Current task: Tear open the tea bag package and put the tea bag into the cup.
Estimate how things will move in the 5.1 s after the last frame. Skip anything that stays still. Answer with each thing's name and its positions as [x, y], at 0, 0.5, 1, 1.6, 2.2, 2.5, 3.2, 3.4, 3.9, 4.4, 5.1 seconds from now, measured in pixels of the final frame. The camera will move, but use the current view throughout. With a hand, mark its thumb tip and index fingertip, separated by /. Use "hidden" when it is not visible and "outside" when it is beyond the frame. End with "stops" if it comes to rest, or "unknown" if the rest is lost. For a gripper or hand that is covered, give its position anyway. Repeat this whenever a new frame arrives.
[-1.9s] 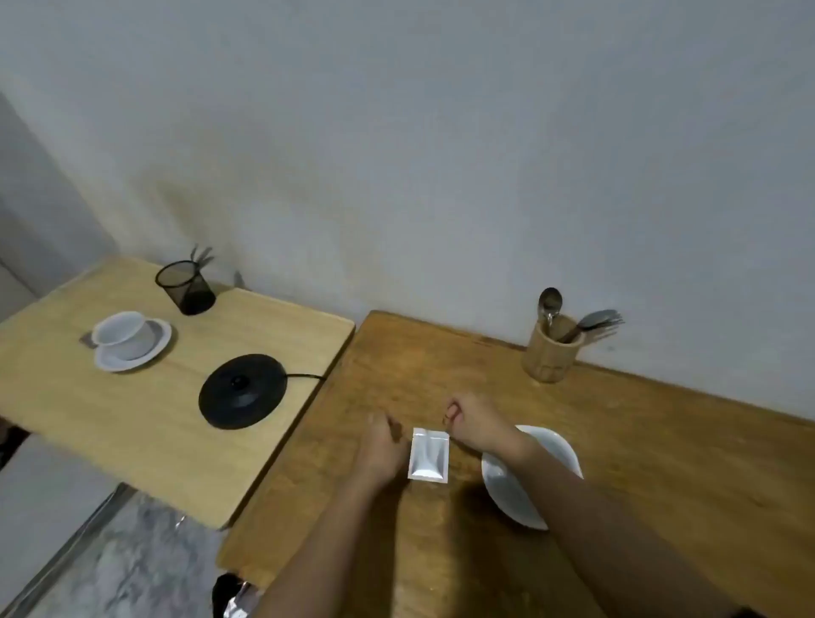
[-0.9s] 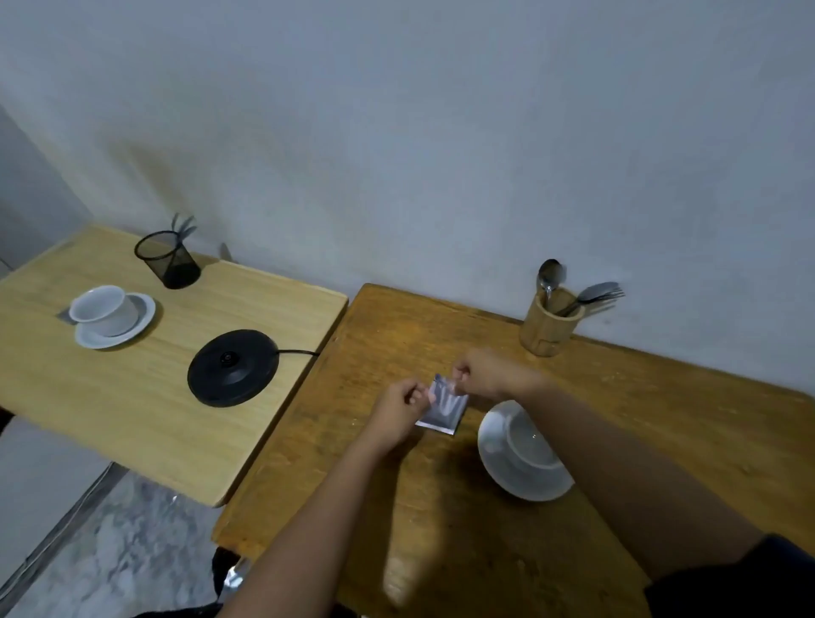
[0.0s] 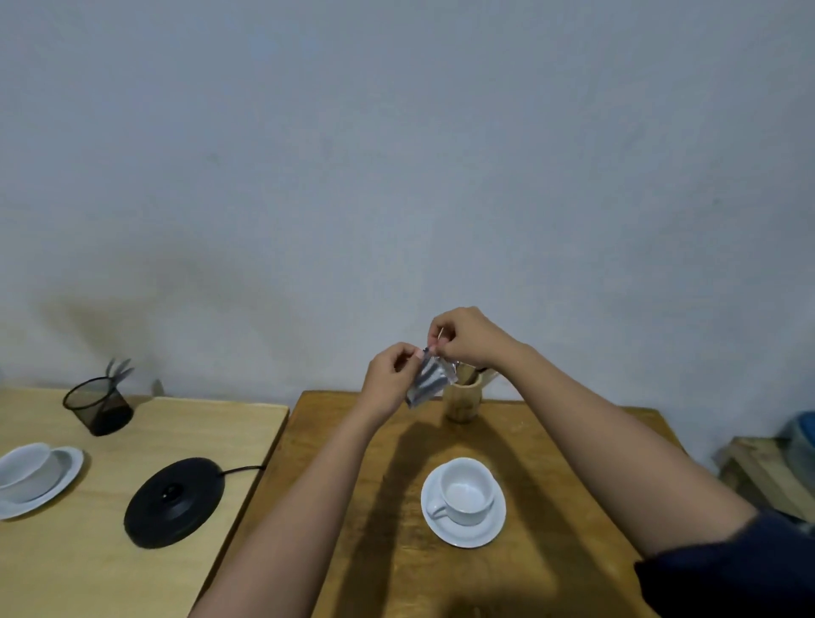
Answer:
silver foil sachet: [428, 380] [419, 395] [379, 391] [307, 384] [291, 450] [344, 430] [492, 428] [493, 448] [487, 468] [469, 462] [464, 469]
small foil strip: hidden hidden hidden [371, 451] [363, 541] [366, 535] stops
left hand: [421, 352]/[426, 359] [415, 363]/[424, 373] [371, 362]/[381, 372] [292, 361]/[302, 364] [277, 428]/[287, 430] [333, 408]/[341, 409] [473, 421]/[477, 421] [477, 447]/[478, 424] [472, 453]/[472, 453] [451, 464]/[456, 468] [443, 464]/[450, 464]
right hand: [437, 349]/[430, 352] [427, 359]/[424, 365] [402, 375]/[387, 378] [387, 427]/[374, 432] [383, 527]/[378, 524] [359, 473]/[363, 458] [504, 433]/[502, 432] [507, 448]/[505, 446] [492, 452]/[489, 453] [475, 461]/[478, 460] [474, 461]/[483, 475]

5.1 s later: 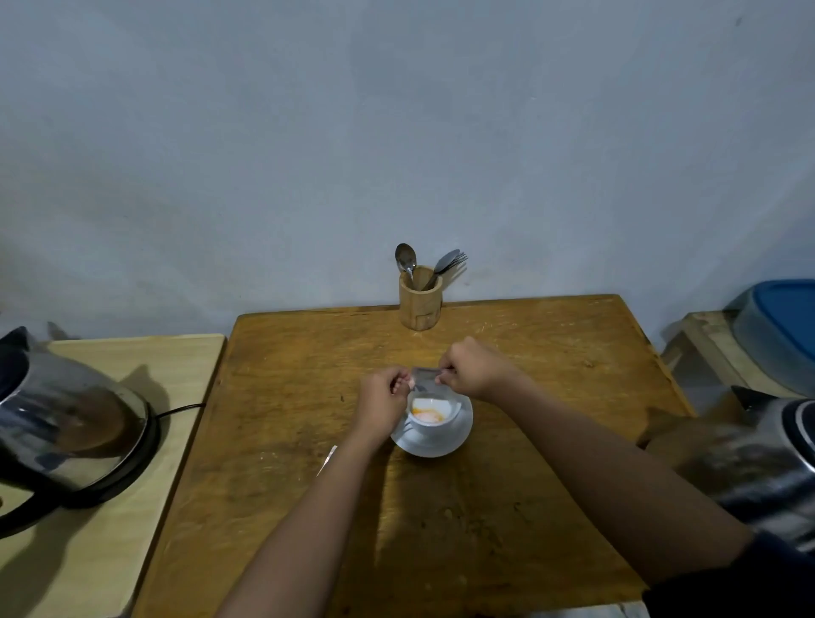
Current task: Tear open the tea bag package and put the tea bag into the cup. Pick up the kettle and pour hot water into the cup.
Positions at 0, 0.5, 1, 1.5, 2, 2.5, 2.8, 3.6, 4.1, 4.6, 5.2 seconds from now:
silver foil sachet: [428, 385] [428, 380] [429, 378] [429, 383] [429, 388] [393, 373] [332, 421] [329, 464] stops
left hand: [405, 381]/[413, 380] [403, 379]/[411, 382] [406, 377]/[416, 380] [406, 379]/[415, 383] [405, 383]/[415, 386] [377, 386]/[381, 389] [314, 434]/[319, 435] [305, 475]/[312, 459] [370, 432]/[377, 423] [403, 416]/[406, 414] [406, 420]/[404, 416]
right hand: [438, 375]/[449, 388] [437, 384]/[452, 390] [437, 376]/[439, 379] [440, 374]/[445, 382] [439, 384]/[446, 391] [402, 376]/[411, 379] [345, 416]/[351, 406] [344, 474]/[337, 464] [406, 417]/[396, 408] outside outside

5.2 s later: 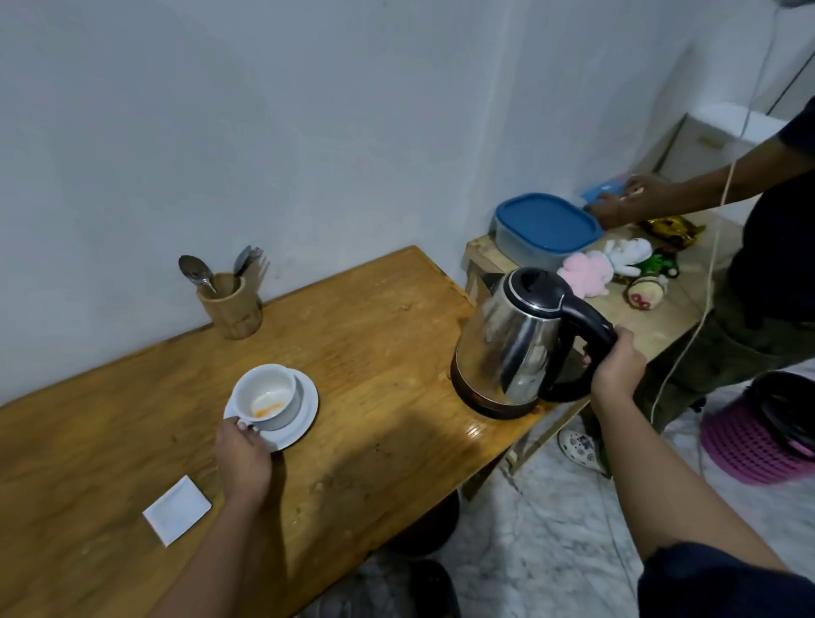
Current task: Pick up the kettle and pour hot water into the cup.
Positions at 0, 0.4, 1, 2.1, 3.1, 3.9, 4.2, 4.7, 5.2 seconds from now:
steel electric kettle with black handle: [516, 342] [512, 338] [428, 303] [335, 334] [335, 328] [334, 322] [334, 320] [333, 313] [332, 314]
left hand: [246, 425]/[245, 423] [234, 418]/[240, 416] [236, 417]/[248, 410] [229, 417]/[243, 414] stops
right hand: [617, 330]/[595, 337] [613, 327]/[597, 332] [513, 236]/[500, 259] [293, 254]/[315, 280] [276, 260]/[301, 281] [261, 258]/[288, 277] [261, 257]/[288, 274] [257, 250]/[285, 267] [256, 250]/[283, 268]

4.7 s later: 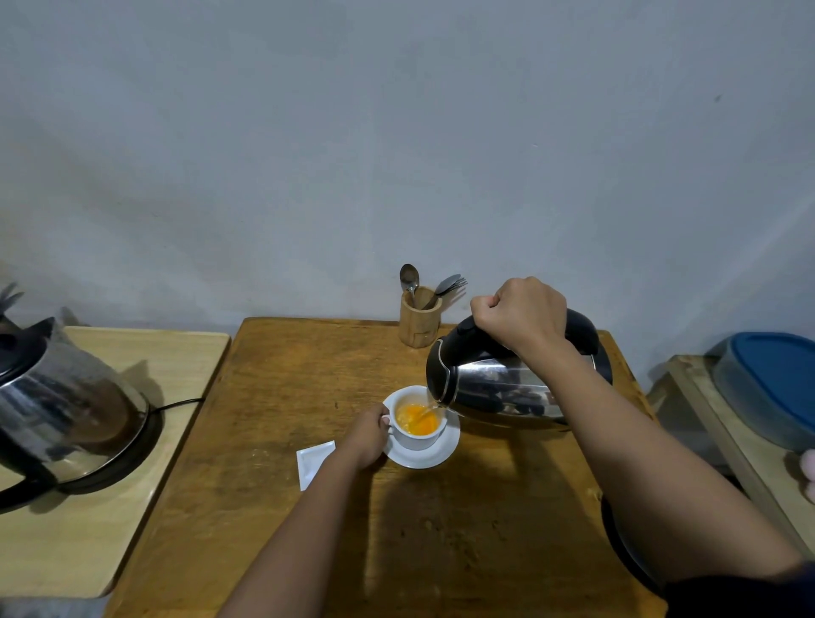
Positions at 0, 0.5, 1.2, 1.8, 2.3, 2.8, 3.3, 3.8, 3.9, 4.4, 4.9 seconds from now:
steel electric kettle with black handle: [514, 373] [513, 374] [514, 375] [516, 376] [513, 392] [546, 411] [693, 477] [724, 510] [723, 514] [725, 520] [713, 486]
right hand: [487, 296]/[507, 323] [486, 296]/[504, 323] [486, 298]/[505, 324] [487, 297]/[505, 324] [507, 308]/[520, 340] [661, 363]/[639, 385] outside outside outside outside [739, 439]/[728, 423]

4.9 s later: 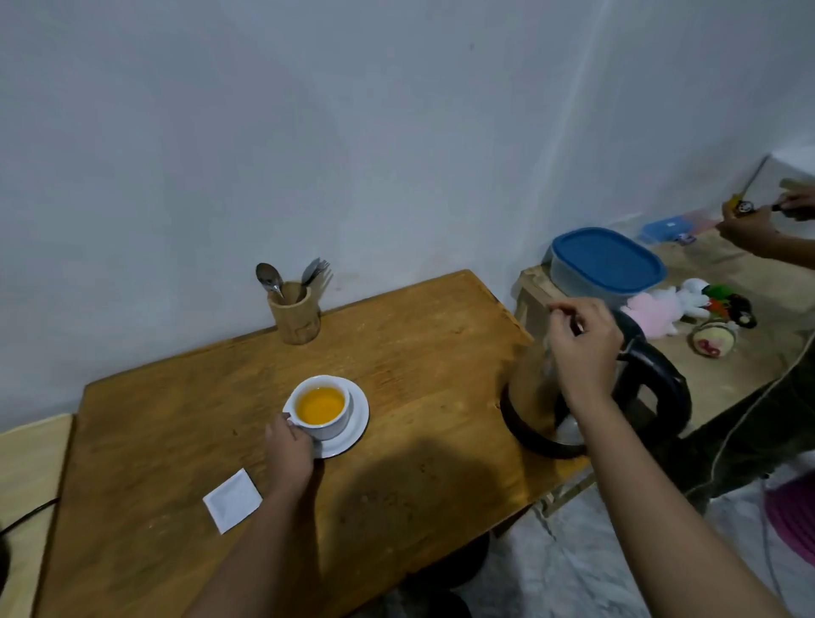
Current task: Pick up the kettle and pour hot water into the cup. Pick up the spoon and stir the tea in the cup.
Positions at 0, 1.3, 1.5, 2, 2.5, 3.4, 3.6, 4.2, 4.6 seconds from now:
metal spoon: [276, 289] [274, 286] [268, 263] [296, 327] [329, 385] [319, 393] [308, 398] [317, 398] [309, 392]
right hand: [558, 312]/[549, 304] [283, 289]/[287, 294] [274, 269]/[271, 275] [311, 313]/[316, 315] [334, 367]/[330, 369] [310, 376]/[307, 383] [302, 379]/[300, 383] [307, 382]/[306, 386] [301, 370]/[301, 374]

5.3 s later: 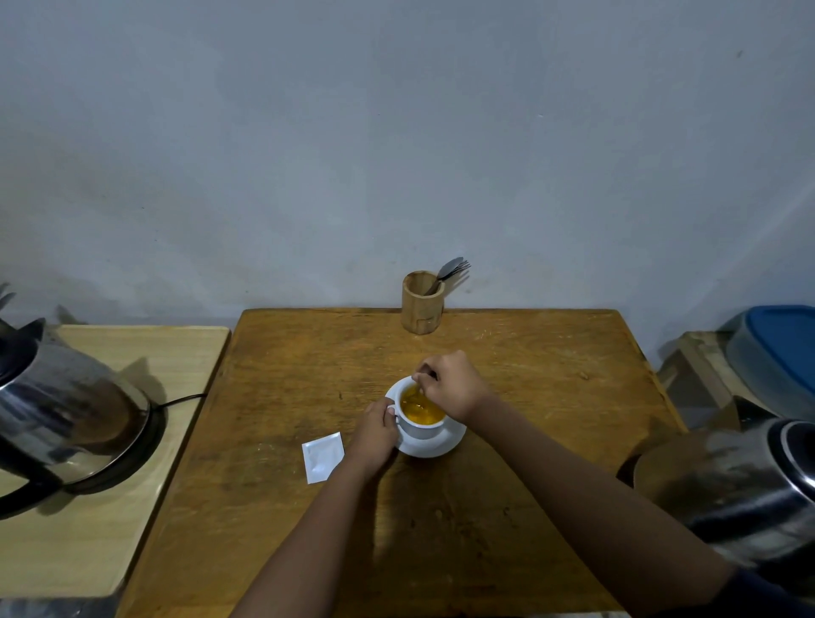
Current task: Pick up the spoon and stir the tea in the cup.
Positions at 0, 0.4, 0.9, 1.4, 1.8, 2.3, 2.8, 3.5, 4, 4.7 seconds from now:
metal spoon: [422, 398] [431, 396] [429, 391] [418, 398] [429, 390] [433, 381] [439, 367] [492, 374] [497, 418] [492, 421]
right hand: [417, 371]/[415, 375] [427, 371]/[426, 373] [423, 363]/[420, 369] [418, 372]/[417, 378] [429, 372]/[428, 375] [432, 367]/[430, 369] [443, 352]/[438, 351] [536, 393]/[530, 385] [516, 451]/[514, 449] [497, 457]/[499, 453]

